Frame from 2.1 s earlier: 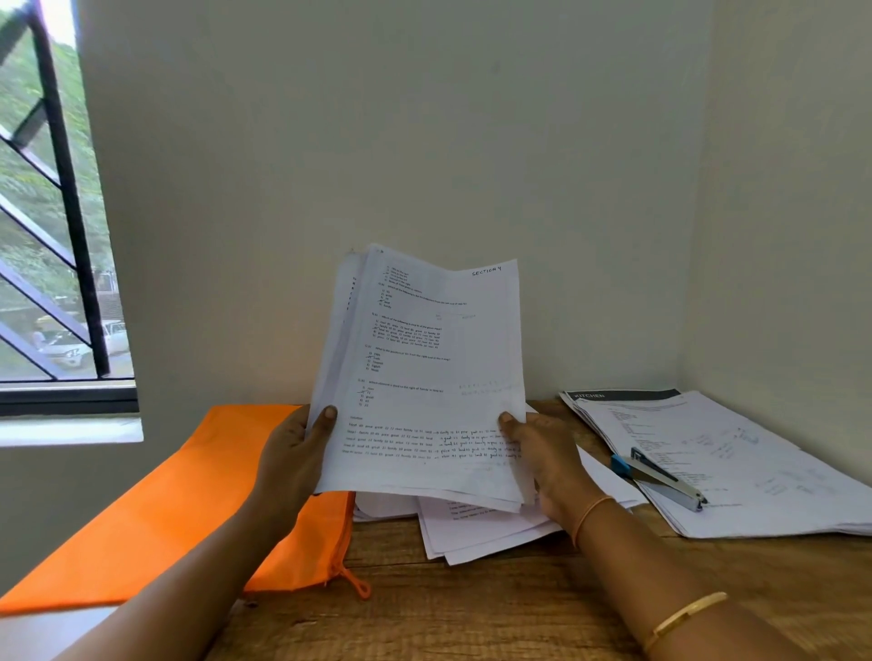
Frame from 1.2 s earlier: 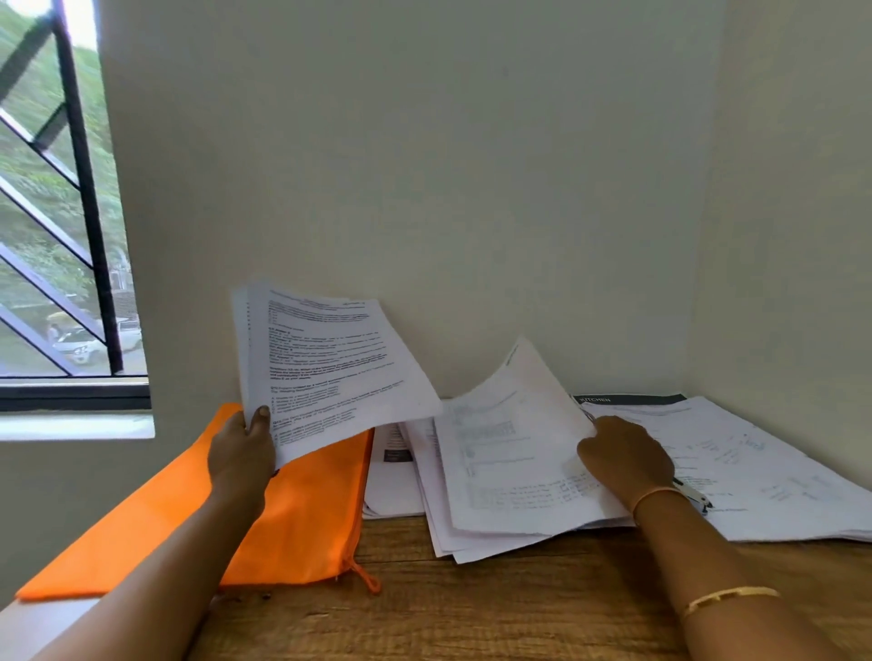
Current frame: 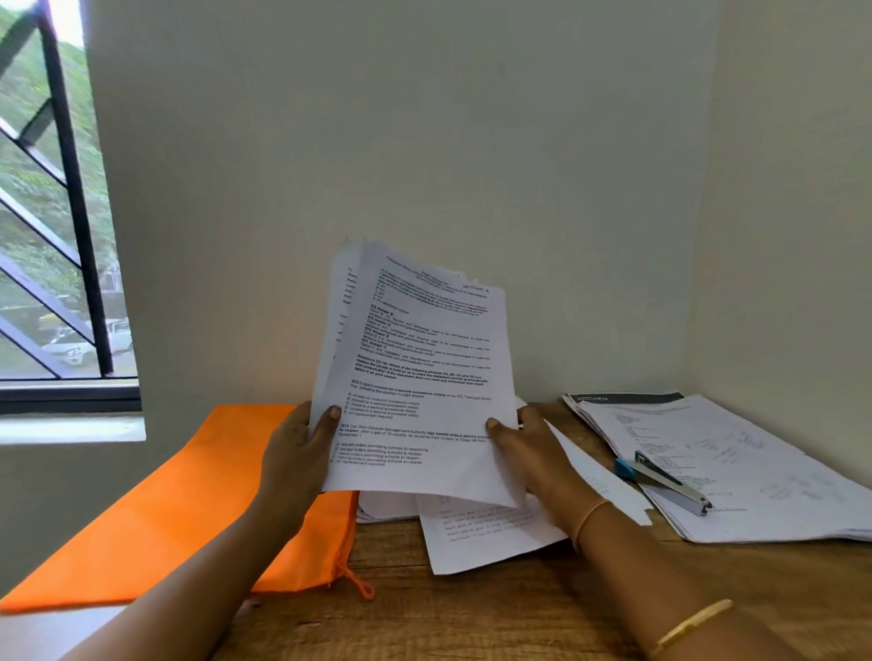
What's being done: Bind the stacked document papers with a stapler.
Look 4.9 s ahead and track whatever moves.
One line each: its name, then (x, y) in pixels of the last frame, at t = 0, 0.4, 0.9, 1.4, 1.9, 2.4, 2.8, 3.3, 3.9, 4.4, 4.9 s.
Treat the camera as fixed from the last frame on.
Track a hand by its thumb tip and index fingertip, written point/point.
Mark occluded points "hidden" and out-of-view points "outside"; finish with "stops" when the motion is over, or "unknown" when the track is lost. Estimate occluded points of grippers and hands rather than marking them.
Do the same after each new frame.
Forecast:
document stack with table form page: (411, 379) (412, 375) (406, 381) (344, 370) (319, 365) (357, 365) (418, 387) (416, 387) (358, 367) (320, 371) (338, 361)
printed multiple-choice question sheet: (425, 379) (430, 375) (439, 378) (501, 409) (504, 477) (490, 545) (490, 545) (490, 545) (490, 545) hidden hidden
printed sheet with dense paragraphs: hidden hidden hidden (355, 372) (333, 365) (371, 365) (441, 394) (444, 391) (467, 392) (514, 464) (492, 480)
left hand: (334, 403)/(343, 409) (338, 402)/(348, 408) (335, 402)/(346, 412) (275, 403)/(281, 413) (247, 401)/(255, 410) (280, 398)/(287, 402) (349, 406)/(354, 405) (348, 405)/(355, 403) (323, 398)/(343, 403) (243, 400)/(256, 419) (260, 398)/(276, 408)
right hand: (488, 414)/(493, 409) (493, 424)/(492, 419) (510, 411)/(512, 436) (583, 434)/(575, 432) (575, 452)/(577, 443) (528, 404)/(533, 415) (497, 413)/(491, 401) (499, 413)/(495, 400) (539, 425)/(524, 420) (592, 437)/(586, 443) (557, 468)/(546, 435)

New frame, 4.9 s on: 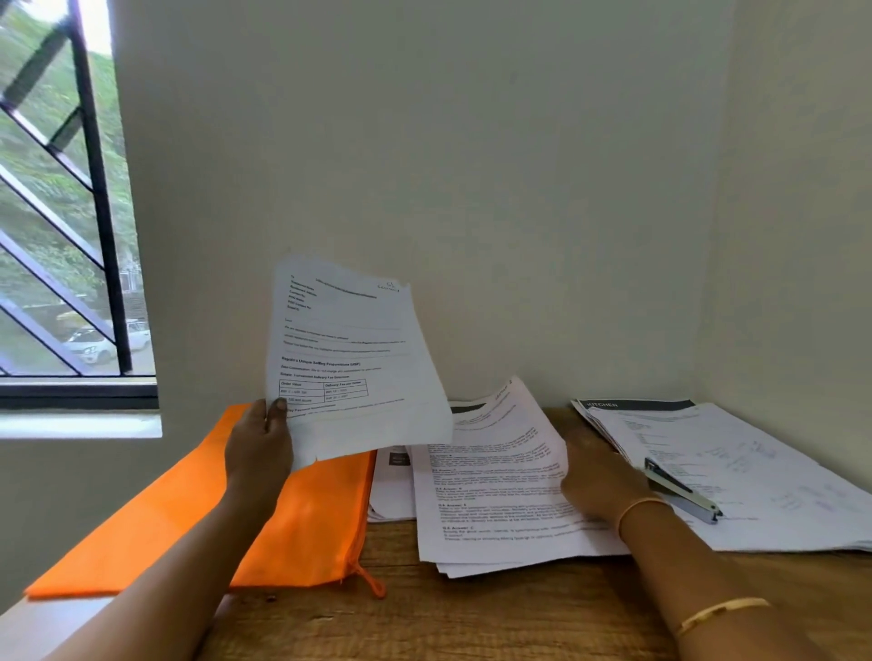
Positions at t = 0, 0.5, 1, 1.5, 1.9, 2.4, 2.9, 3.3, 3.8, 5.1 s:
document stack with table form page: (352, 363) (435, 402) (506, 471) (493, 484) (495, 451) (518, 340) (550, 374) (528, 423) (494, 505) (463, 516)
printed sheet with dense paragraphs: (501, 484) (496, 521) hidden hidden hidden hidden hidden hidden hidden hidden
pile of loose white papers: (477, 567) (477, 567) (477, 567) (511, 573) (495, 600) (489, 600) hidden hidden hidden hidden
left hand: (276, 397)/(291, 407) (352, 414)/(363, 406) (423, 476)/(408, 446) (439, 469)/(429, 450) (432, 431)/(428, 402) (428, 343)/(394, 302) (465, 350)/(438, 326) (469, 440)/(471, 446) (410, 471)/(389, 435) (415, 512)/(449, 476)
right hand: (567, 472)/(556, 439) (528, 395)/(512, 409) (572, 461)/(580, 429) (568, 485)/(551, 446) (565, 420)/(592, 405) (622, 338)/(623, 334) (659, 367)/(651, 358) (626, 458)/(612, 432) (582, 492)/(578, 476) (515, 510)/(531, 495)

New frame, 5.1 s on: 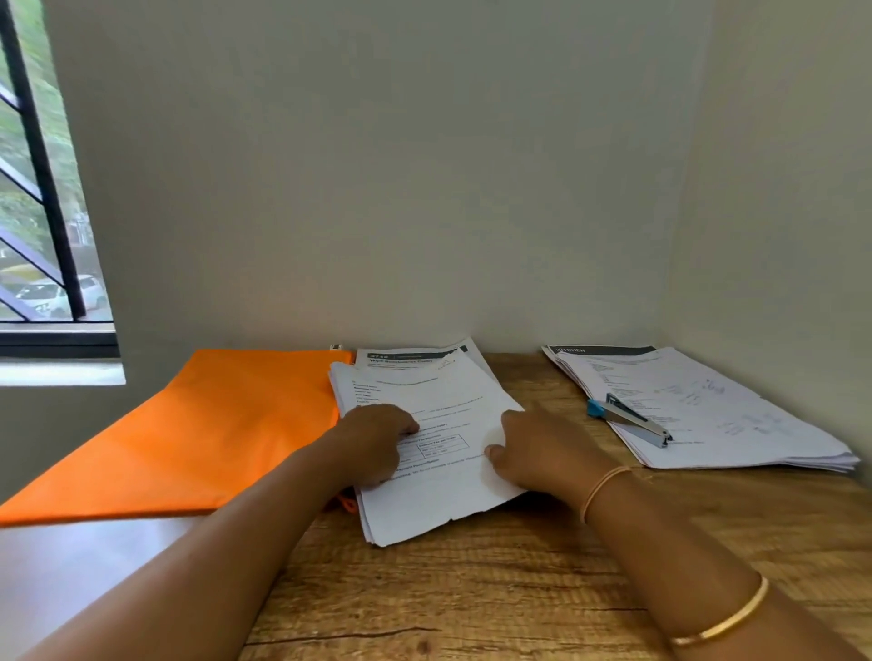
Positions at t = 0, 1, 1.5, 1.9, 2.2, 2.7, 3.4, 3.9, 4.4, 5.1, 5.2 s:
left hand: (387, 444)/(421, 412) (447, 397)/(404, 428) (452, 400)/(451, 403) (425, 389)/(420, 389) (396, 422)/(394, 398) (433, 363)/(430, 397) (418, 383)/(404, 398) (408, 415)/(416, 397) (405, 423)/(414, 412) (420, 388)/(405, 398) (421, 385)/(404, 397)
right hand: (483, 438)/(499, 426) (483, 386)/(483, 391) (476, 390)/(462, 402) (522, 358)/(514, 376) (526, 386)/(525, 399) (465, 405)/(451, 378) (502, 383)/(495, 377) (527, 394)/(529, 407) (526, 378)/(518, 387) (448, 393)/(426, 397) (461, 378)/(440, 383)

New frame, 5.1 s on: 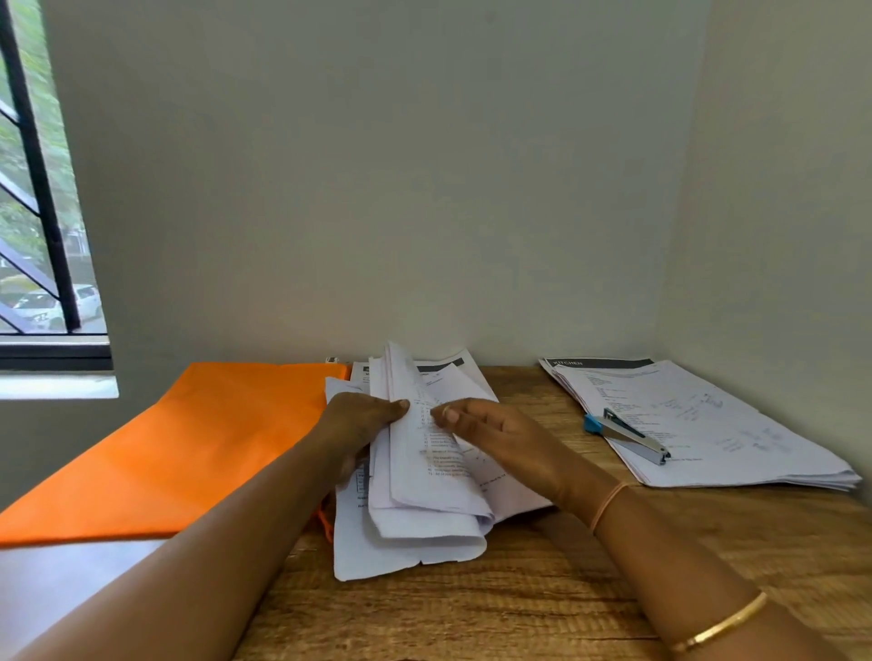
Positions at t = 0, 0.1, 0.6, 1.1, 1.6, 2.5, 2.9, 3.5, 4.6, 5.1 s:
left hand: (414, 404)/(400, 413) (416, 400)/(399, 413) (397, 386)/(386, 415) (383, 405)/(396, 400) (400, 402)/(392, 423) (404, 386)/(405, 410) (399, 397)/(391, 422) (401, 401)/(394, 390) (398, 386)/(383, 421) (386, 401)/(406, 398)
right hand: (441, 411)/(420, 414) (454, 395)/(433, 400) (527, 376)/(508, 403) (519, 374)/(499, 404) (483, 375)/(450, 410) (532, 337)/(495, 358) (474, 373)/(441, 413) (526, 383)/(522, 407) (523, 371)/(501, 387) (520, 409)/(512, 411)

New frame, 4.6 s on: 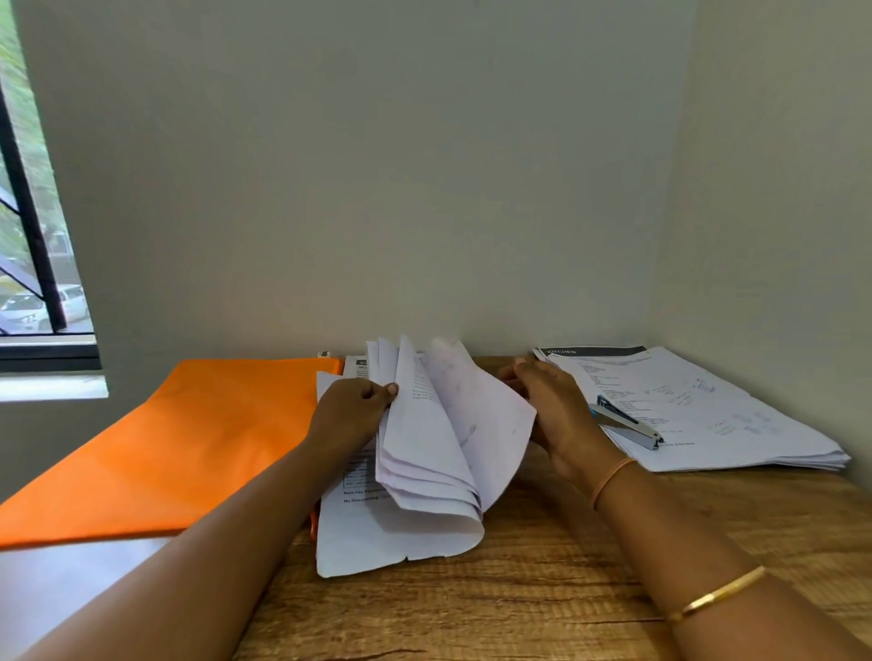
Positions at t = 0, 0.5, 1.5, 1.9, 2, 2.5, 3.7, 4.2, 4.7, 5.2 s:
document stack with table form page: (422, 461) (419, 460) (404, 465) (443, 466) (444, 464) (439, 357) (467, 322) (463, 330) (402, 303) (501, 343)
left hand: (391, 378)/(376, 413) (379, 393)/(399, 390) (418, 368)/(403, 385) (458, 404)/(443, 438) (472, 408)/(440, 450) (375, 360)/(352, 339) (404, 331)/(378, 307) (418, 362)/(419, 356) (394, 349)/(391, 335) (348, 368)/(332, 340)
right hand: (516, 360)/(494, 376) (513, 398)/(505, 400) (473, 369)/(454, 384) (499, 405)/(491, 416) (506, 438)/(502, 432) (519, 390)/(511, 364) (539, 353)/(543, 337) (539, 365)/(534, 343) (507, 373)/(503, 380) (628, 377)/(612, 360)

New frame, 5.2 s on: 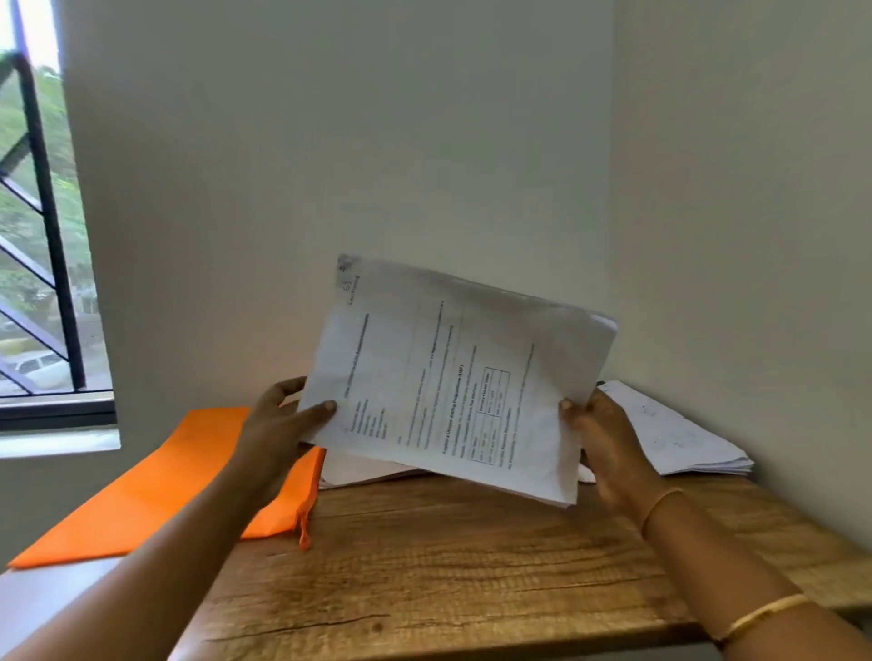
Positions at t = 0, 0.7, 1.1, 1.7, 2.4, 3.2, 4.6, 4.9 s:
document stack with table form page: (456, 379) (486, 415) (463, 446) (426, 388) (456, 356) (445, 368) (424, 350) (417, 393)
left hand: (334, 405)/(322, 383) (373, 483)/(363, 443) (383, 488)/(386, 456) (399, 427)/(394, 405) (382, 426)/(371, 391) (379, 457)/(372, 416) (380, 407)/(375, 396) (365, 414)/(372, 412)
right hand: (559, 402)/(546, 389) (607, 403)/(599, 394) (578, 405)/(567, 402) (473, 421)/(465, 404) (526, 402)/(512, 372) (520, 424)/(508, 399) (467, 403)/(457, 383) (481, 423)/(466, 406)

